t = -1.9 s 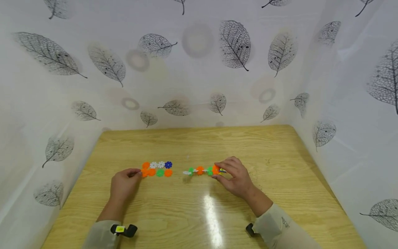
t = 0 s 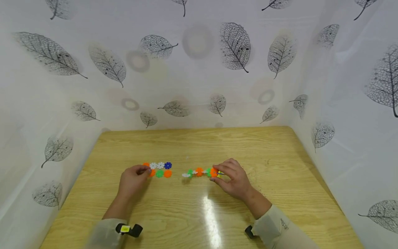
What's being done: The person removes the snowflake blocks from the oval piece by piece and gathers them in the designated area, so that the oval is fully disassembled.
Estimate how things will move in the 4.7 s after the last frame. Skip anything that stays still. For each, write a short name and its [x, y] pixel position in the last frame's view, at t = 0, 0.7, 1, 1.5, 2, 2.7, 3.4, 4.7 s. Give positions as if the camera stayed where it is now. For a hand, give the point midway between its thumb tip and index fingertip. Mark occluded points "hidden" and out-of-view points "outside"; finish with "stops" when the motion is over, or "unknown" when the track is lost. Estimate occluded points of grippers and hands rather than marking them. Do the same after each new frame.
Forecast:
orange snowflake block: [213, 172] [212, 173] [211, 175] [210, 176] [208, 177] [207, 177] [197, 172] [174, 177]
left hand: [149, 170] [173, 171] [184, 172] [198, 174] [205, 178] [203, 178] [193, 174] [170, 178]

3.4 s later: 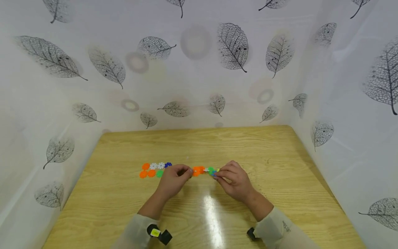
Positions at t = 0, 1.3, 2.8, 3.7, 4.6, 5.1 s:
orange snowflake block: [196, 172] [173, 177] [167, 181] hidden [168, 182] [168, 182]
left hand: [192, 173] [170, 178] [162, 183] [182, 178] [208, 178] [209, 179]

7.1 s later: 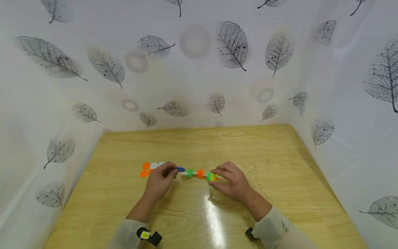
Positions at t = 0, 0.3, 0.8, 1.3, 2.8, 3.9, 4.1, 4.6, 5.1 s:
light blue snowflake block: [181, 169] [175, 170] [165, 173] [160, 178] [159, 181] stops
left hand: [178, 170] [172, 171] [162, 173] [156, 177] [155, 180] [179, 178] [186, 179] [199, 181] [206, 184]

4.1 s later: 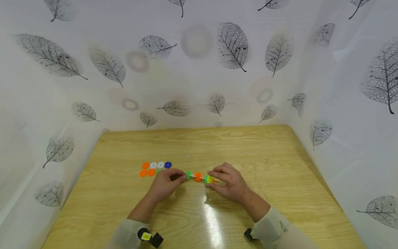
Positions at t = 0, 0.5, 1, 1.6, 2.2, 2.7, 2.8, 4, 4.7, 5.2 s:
interlocked snowflake block chain: [200, 178] [204, 179] [205, 178] [204, 176] [202, 174] [202, 173] [202, 173] [203, 172] [205, 173] [209, 172]
yellow snowflake block: [210, 179] [208, 181] [209, 182] [208, 182] [205, 180] [204, 179] [205, 179] [204, 177] [201, 178] [177, 169]
left hand: [186, 178] [200, 181] [206, 184] [206, 183] [203, 182] [202, 181] [201, 181] [202, 179] [199, 178] [176, 170]
right hand: [206, 182] [205, 183] [205, 184] [207, 184] [208, 183] [208, 184] [208, 184] [209, 181] [209, 181] [219, 180]

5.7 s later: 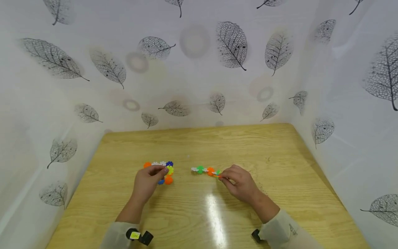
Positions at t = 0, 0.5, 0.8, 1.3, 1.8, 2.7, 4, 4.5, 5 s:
interlocked snowflake block chain: [209, 172] [208, 171] [208, 171] [207, 172] [206, 173] [205, 172] [206, 174] [207, 175] [210, 180]
yellow snowflake block: [170, 170] [155, 173] [152, 176] [152, 180] stops
orange snowflake block: [218, 176] [218, 176] [218, 176] [217, 177] [217, 177] [216, 176] [209, 179] [208, 179] [205, 180]
left hand: [167, 170] [151, 173] [147, 175] [147, 179] [147, 180] [156, 174] [202, 180] stops
right hand: [219, 179] [218, 180] [217, 180] [216, 180] [216, 181] [215, 179] [212, 184] [210, 184] [207, 182]

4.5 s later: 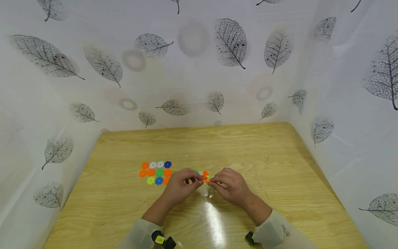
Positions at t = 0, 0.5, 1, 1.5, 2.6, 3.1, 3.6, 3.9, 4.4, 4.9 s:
interlocked snowflake block chain: [206, 175] [209, 181] [208, 183] [205, 181] [210, 179] stops
orange snowflake block: [206, 180] [204, 180] [203, 181] [197, 175] [169, 172] [156, 174] [146, 178] [143, 180] stops
left hand: [203, 182] [202, 182] [200, 182] [192, 176] [165, 174] [152, 174] [141, 178] [138, 180] stops

